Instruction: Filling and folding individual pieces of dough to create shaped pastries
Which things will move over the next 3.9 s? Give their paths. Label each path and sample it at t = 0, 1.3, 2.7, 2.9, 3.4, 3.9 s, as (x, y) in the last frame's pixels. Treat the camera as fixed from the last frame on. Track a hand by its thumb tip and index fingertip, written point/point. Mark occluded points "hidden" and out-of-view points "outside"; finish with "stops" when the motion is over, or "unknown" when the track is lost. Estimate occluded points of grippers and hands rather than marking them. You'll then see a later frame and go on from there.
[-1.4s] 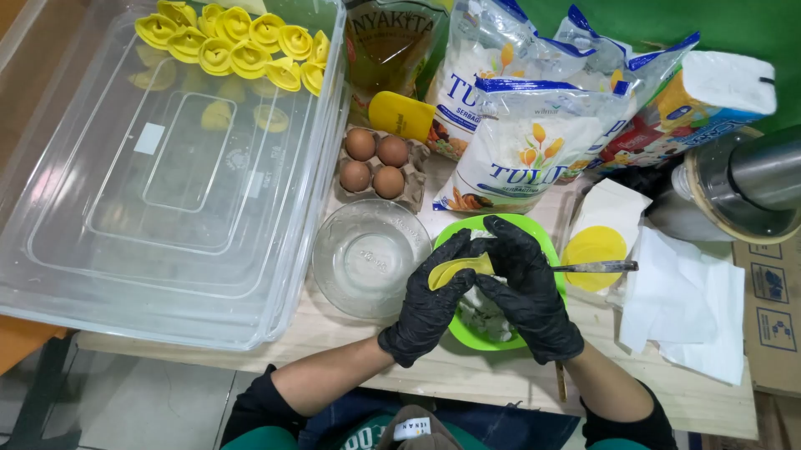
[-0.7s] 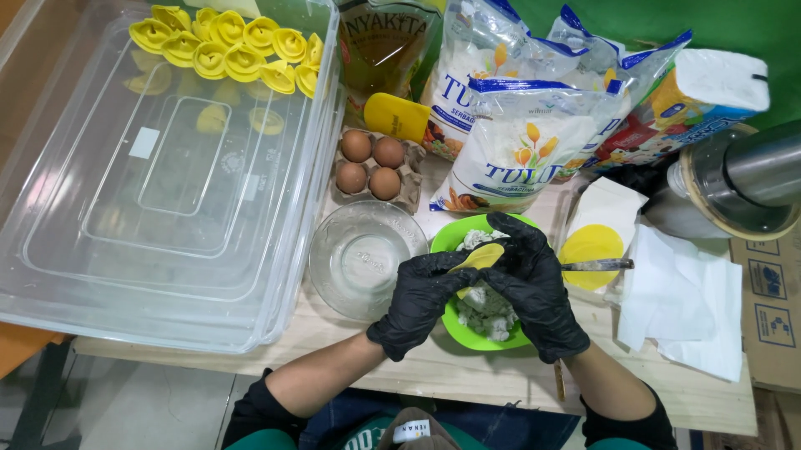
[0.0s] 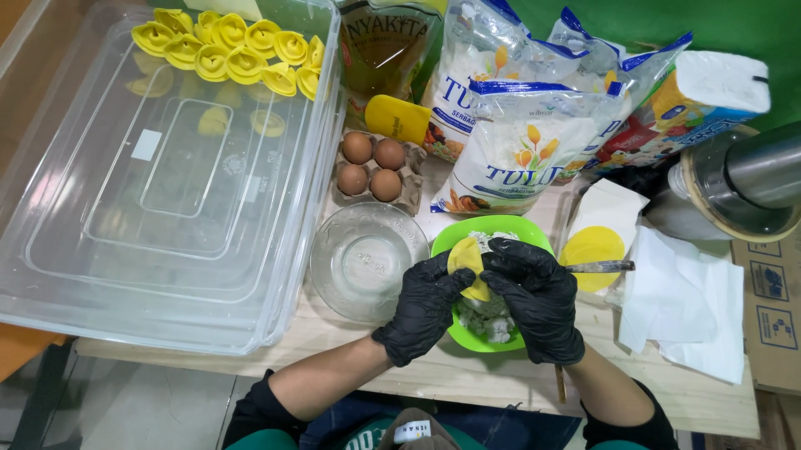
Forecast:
left hand: (489, 266)/(482, 252) (464, 263)/(463, 253) (449, 282)/(451, 262) (452, 280)/(452, 258) (448, 286)/(462, 261) (461, 273)/(454, 251)
right hand: (485, 278)/(504, 240) (473, 300)/(473, 269) (474, 300)/(482, 251) (481, 298)/(494, 246) (469, 312)/(472, 262) (487, 275)/(506, 239)

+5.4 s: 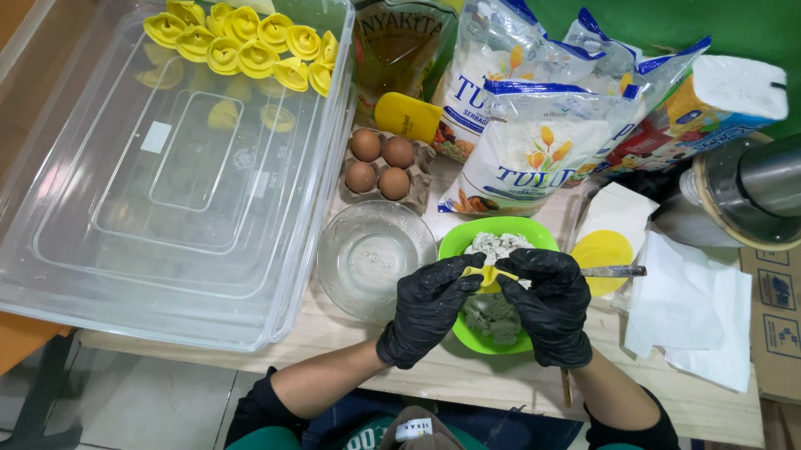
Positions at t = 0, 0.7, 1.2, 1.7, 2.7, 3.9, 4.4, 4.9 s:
folded yellow dumpling: (488, 275) (475, 281) (476, 284) (476, 286) (402, 218) (416, 245) (416, 248) (396, 223)
left hand: (475, 280)/(470, 263) (472, 270)/(471, 254) (476, 263)/(476, 257) (478, 269)/(482, 261) (398, 207)/(401, 195) (415, 220)/(416, 214) (416, 222)/(418, 213) (379, 208)/(377, 192)
right hand: (496, 277)/(525, 260) (484, 281)/(503, 268) (485, 278)/(501, 255) (489, 273)/(498, 240) (433, 235)/(427, 226) (441, 229)/(421, 224) (442, 213)/(431, 199) (413, 232)/(415, 216)

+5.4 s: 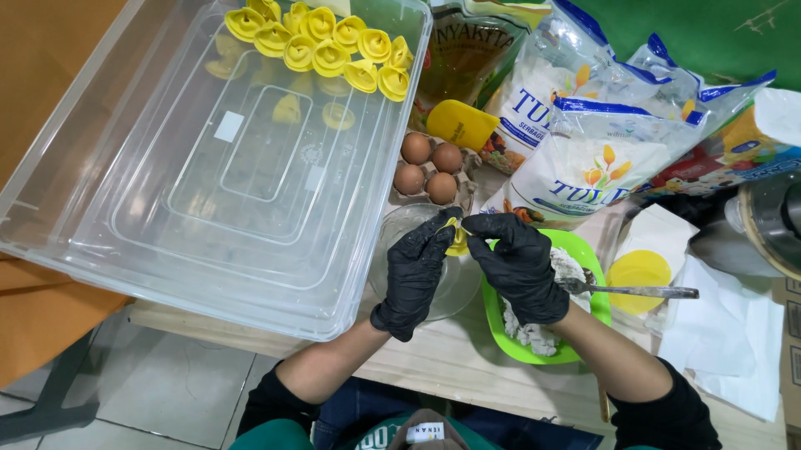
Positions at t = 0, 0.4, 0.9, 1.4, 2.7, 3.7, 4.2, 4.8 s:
folded yellow dumpling: (457, 239) (460, 245) (468, 249) (470, 244) (471, 244) (408, 220) (273, 138) (235, 35)
left hand: (452, 226)/(447, 208) (454, 225)/(456, 215) (469, 240)/(470, 225) (485, 245)/(478, 221) (475, 244)/(469, 230) (375, 245)/(382, 190) (304, 126)/(312, 127) (246, 27)/(238, 42)
right hand: (467, 237)/(470, 223) (470, 237)/(472, 220) (469, 239)/(476, 209) (470, 242)/(479, 197) (481, 222)/(479, 195) (435, 194)/(431, 144) (314, 117)/(300, 96) (292, 36)/(285, 35)

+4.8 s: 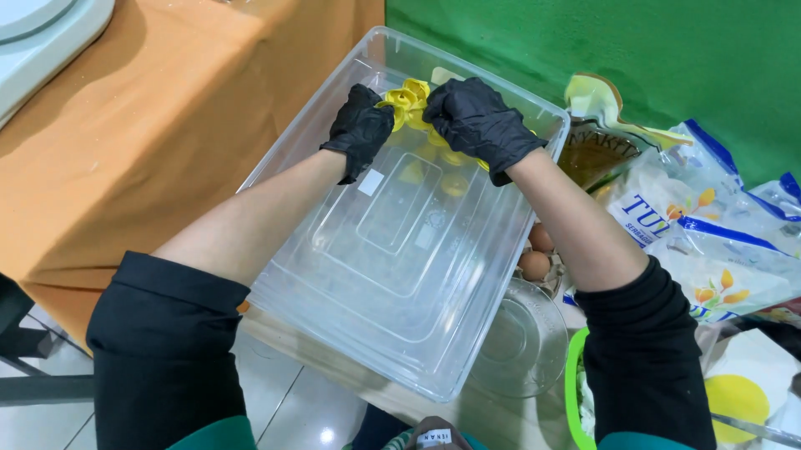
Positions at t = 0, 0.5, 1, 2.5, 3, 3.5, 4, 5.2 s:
folded yellow dumpling: (390, 112) (398, 110) (417, 117) (424, 127) stops
round yellow dough wrapper: hidden hidden hidden (733, 402) (773, 432) outside (633, 386) (614, 375)
round yellow dough wrapper: hidden hidden hidden (745, 413) (790, 445) outside (649, 395) (634, 386)
left hand: (392, 101)/(379, 111) (404, 103)/(393, 103) (423, 125)/(412, 92) (656, 434)/(689, 409) (669, 441)/(696, 405) (671, 441)/(690, 404) (612, 377)/(616, 353) (609, 381)/(608, 378)
right hand: (434, 118)/(427, 115) (442, 120)/(428, 118) (530, 186)/(533, 171) (731, 423)/(763, 397) outside outside/(757, 429) (674, 397)/(680, 370) (623, 396)/(637, 368)

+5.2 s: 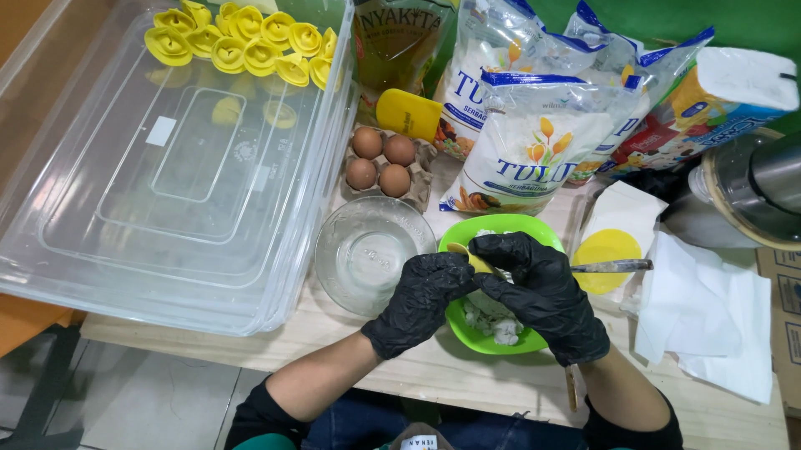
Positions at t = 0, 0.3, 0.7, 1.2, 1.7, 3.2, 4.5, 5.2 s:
round yellow dough wrapper: (477, 262) (482, 265) (541, 242) (643, 266) (604, 240) stops
metal fork: (588, 267) (588, 267) (588, 267) (588, 267) (588, 267) (548, 255) (586, 265) (558, 281)
left hand: (470, 269)/(470, 266) (467, 272)/(467, 268) (439, 251)/(444, 242) (465, 263)/(467, 237) (471, 265)/(479, 239) (440, 253)/(448, 224) (445, 264)/(450, 235) (452, 239)/(452, 228)
right hand: (474, 276)/(478, 245) (472, 277)/(473, 238) (570, 247)/(586, 211) (660, 248)/(628, 233) (670, 216)/(675, 198) (633, 237)/(619, 258) (583, 269)/(563, 249) (532, 286)/(527, 265)

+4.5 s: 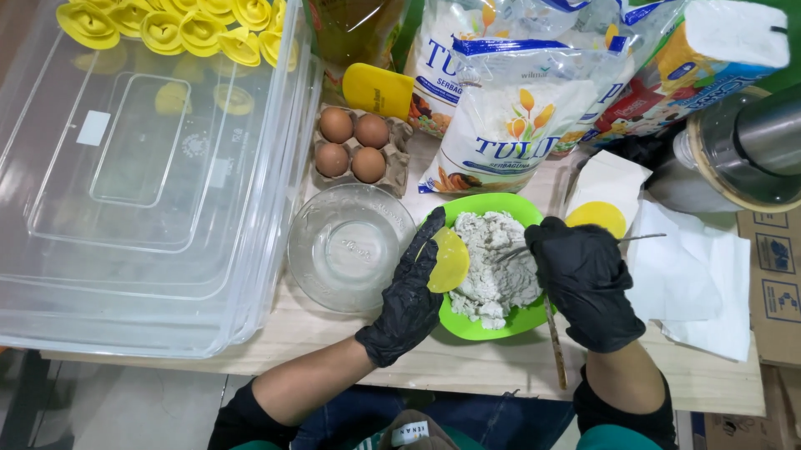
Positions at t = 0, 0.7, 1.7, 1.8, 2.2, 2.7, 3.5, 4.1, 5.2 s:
metal fork: (576, 246) (547, 261) (570, 248) (577, 250) (571, 236) (565, 236) (541, 233) (542, 212) (545, 210)
left hand: (429, 255)/(433, 222) (435, 228)/(435, 214) (427, 252)/(433, 221) (427, 253)/(434, 223) (424, 256)/(432, 224) (428, 249)/(435, 220) (439, 242)/(443, 222) stops
right hand: (571, 246)/(550, 227) (520, 265)/(514, 243) (525, 245)/(538, 223) (530, 257)/(539, 221) (604, 227)/(547, 223) (549, 226)/(544, 232) (503, 240)/(506, 228) (490, 236)/(495, 232) (491, 235)/(495, 227)

